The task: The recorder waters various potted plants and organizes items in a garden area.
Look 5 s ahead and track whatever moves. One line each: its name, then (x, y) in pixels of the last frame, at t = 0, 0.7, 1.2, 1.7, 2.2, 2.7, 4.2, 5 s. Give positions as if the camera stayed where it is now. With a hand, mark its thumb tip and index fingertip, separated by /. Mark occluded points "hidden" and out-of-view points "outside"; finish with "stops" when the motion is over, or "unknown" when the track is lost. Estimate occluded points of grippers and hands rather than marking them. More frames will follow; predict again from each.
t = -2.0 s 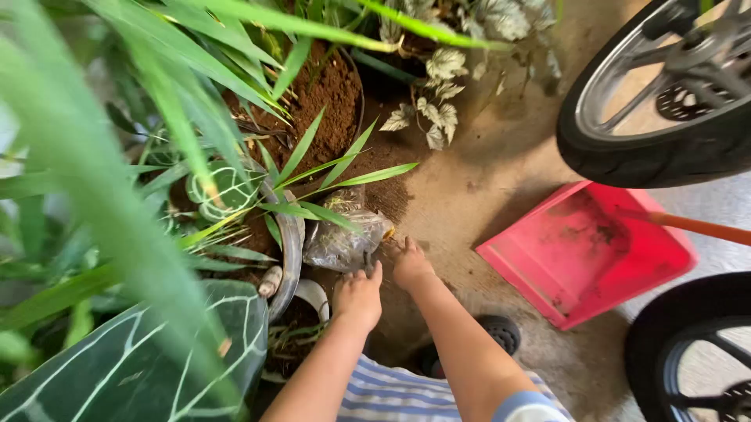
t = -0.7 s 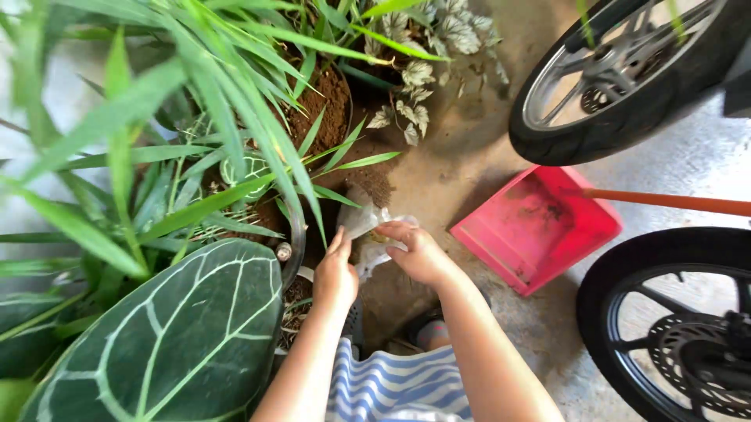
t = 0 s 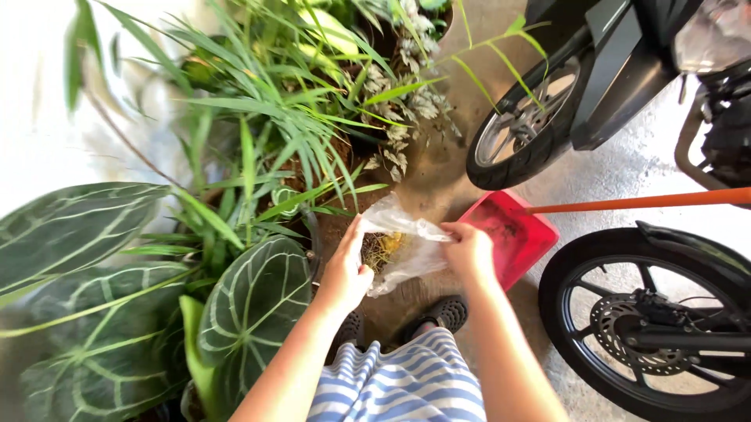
clear plastic bag of plant scraps: (393, 246) (386, 309) outside outside outside outside outside (404, 224)
left hand: (363, 273)/(362, 219) (374, 376)/(350, 324) unknown
right hand: (445, 246)/(443, 229) (416, 307)/(406, 295) unknown

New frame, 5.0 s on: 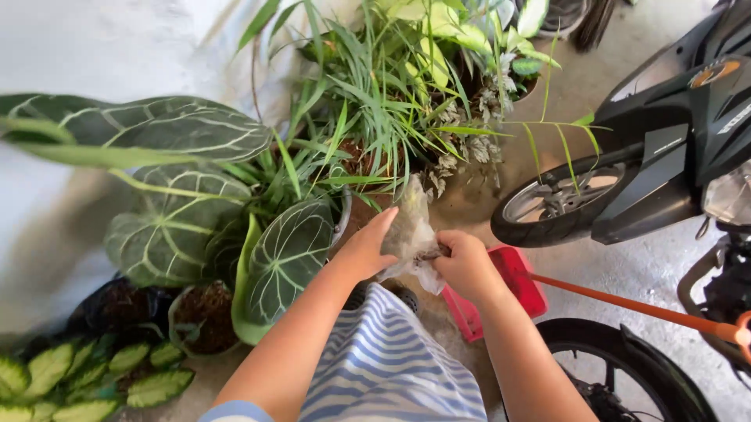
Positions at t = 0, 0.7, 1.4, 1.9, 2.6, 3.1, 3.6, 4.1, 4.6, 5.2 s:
clear plastic bag of plant scraps: (413, 237) (422, 213) (419, 195) (419, 195) (419, 195) hidden hidden hidden hidden hidden
small white scrap: hidden (370, 239) (370, 239) (370, 239) (329, 244) outside outside hidden hidden hidden
left hand: (395, 258)/(398, 210) (374, 252)/(374, 235) (362, 247)/(366, 240) (364, 250)/(368, 240) (311, 302)/(300, 262) outside outside outside outside outside
right hand: (435, 265)/(425, 253) (425, 213)/(424, 208) (378, 255)/(379, 247) (383, 257)/(377, 238) (355, 313)/(321, 270) outside outside outside outside outside

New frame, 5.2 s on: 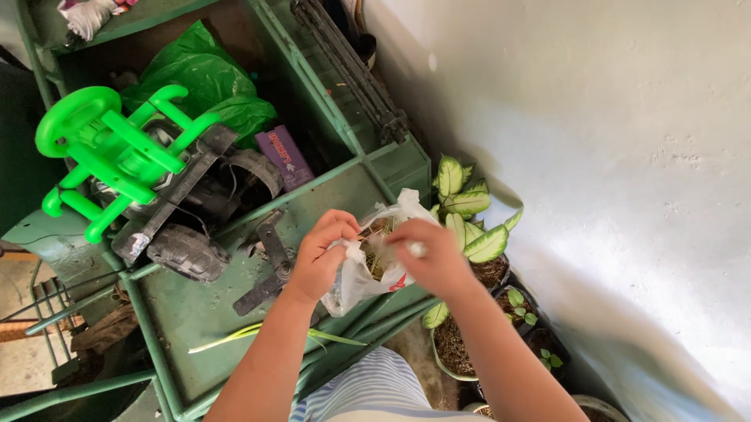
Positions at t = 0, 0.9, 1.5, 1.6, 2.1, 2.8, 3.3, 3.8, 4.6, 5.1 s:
left hand: (342, 254)/(357, 250) (396, 263)/(390, 195) (381, 250)/(379, 227) (380, 260)/(388, 242) (371, 239)/(375, 244) (372, 309)/(345, 284) (467, 401)/(465, 361) outside outside outside
right hand: (399, 247)/(388, 240) (380, 256)/(385, 253) (389, 273)/(384, 257) (388, 262)/(399, 237) (383, 244)/(370, 218) (417, 218)/(421, 198) (479, 412)/(481, 360) outside outside outside

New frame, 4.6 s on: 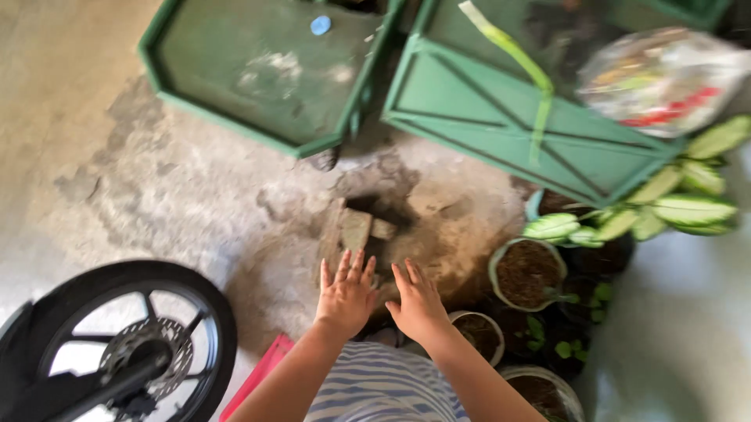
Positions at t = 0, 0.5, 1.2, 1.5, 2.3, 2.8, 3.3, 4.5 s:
small wooden stool: (352, 234) (352, 234) (343, 240) (347, 254) (421, 136) (309, 31) (301, 29) hidden
left hand: (376, 295)/(372, 258) (311, 286)/(303, 265) (313, 280)/(308, 264) (321, 272)/(313, 252) (347, 136)/(304, 69) outside outside outside
right hand: (388, 304)/(395, 266) (324, 279)/(346, 259) (315, 253)/(351, 240) (335, 262)/(370, 244) (441, 196)/(445, 156) (329, 50)/(347, 35) (290, 14)/(352, 9) outside

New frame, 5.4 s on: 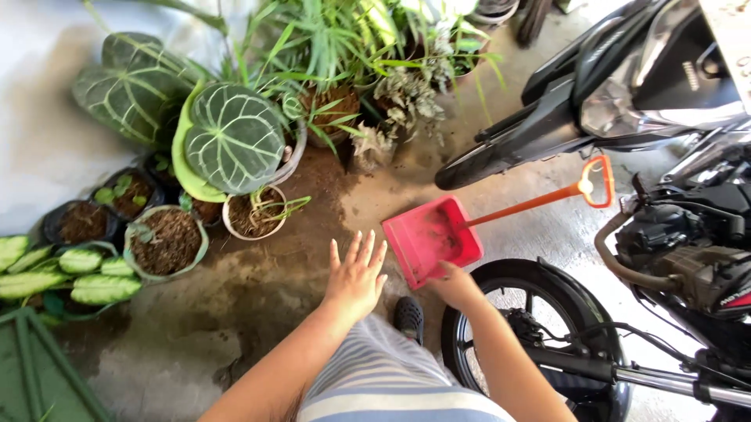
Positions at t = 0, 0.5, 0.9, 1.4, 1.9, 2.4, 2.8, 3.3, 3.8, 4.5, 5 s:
red dustpan with orange handle: (432, 240) (432, 240) (429, 237) (382, 257) (339, 368) (357, 405) (305, 364) (239, 409) (224, 404) (224, 404) hidden
left hand: (383, 278)/(384, 244) (483, 278)/(480, 235) (482, 293)/(474, 254) (390, 396)/(357, 369) outside outside outside outside outside (431, 204)/(425, 165) (468, 54)/(473, 16)
right hand: (427, 283)/(439, 267) (539, 210)/(581, 205) (515, 211)/(519, 215) (387, 308)/(405, 299) outside outside outside outside outside (441, 208)/(443, 165) (471, 71)/(483, 32)

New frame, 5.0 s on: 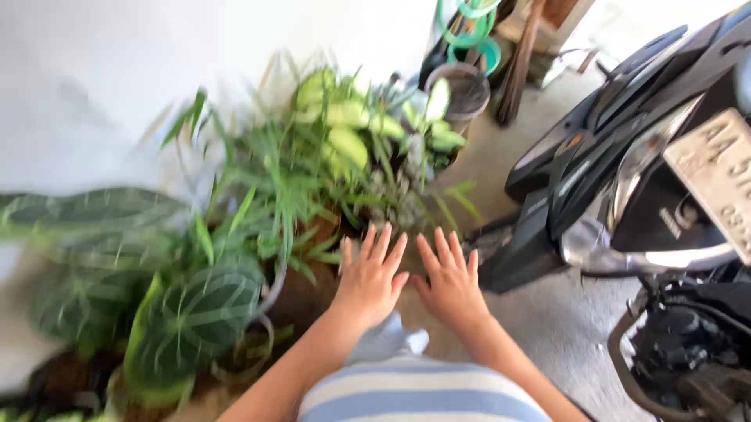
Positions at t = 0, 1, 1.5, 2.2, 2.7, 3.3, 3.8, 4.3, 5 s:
green garden hose: (467, 21) (467, 21) (467, 21) outside outside outside outside outside outside
left hand: (403, 276)/(404, 236) (476, 22)/outside outside outside outside outside outside outside outside
right hand: (413, 280)/(420, 238) (482, 36)/(482, 2) outside outside outside outside outside outside outside

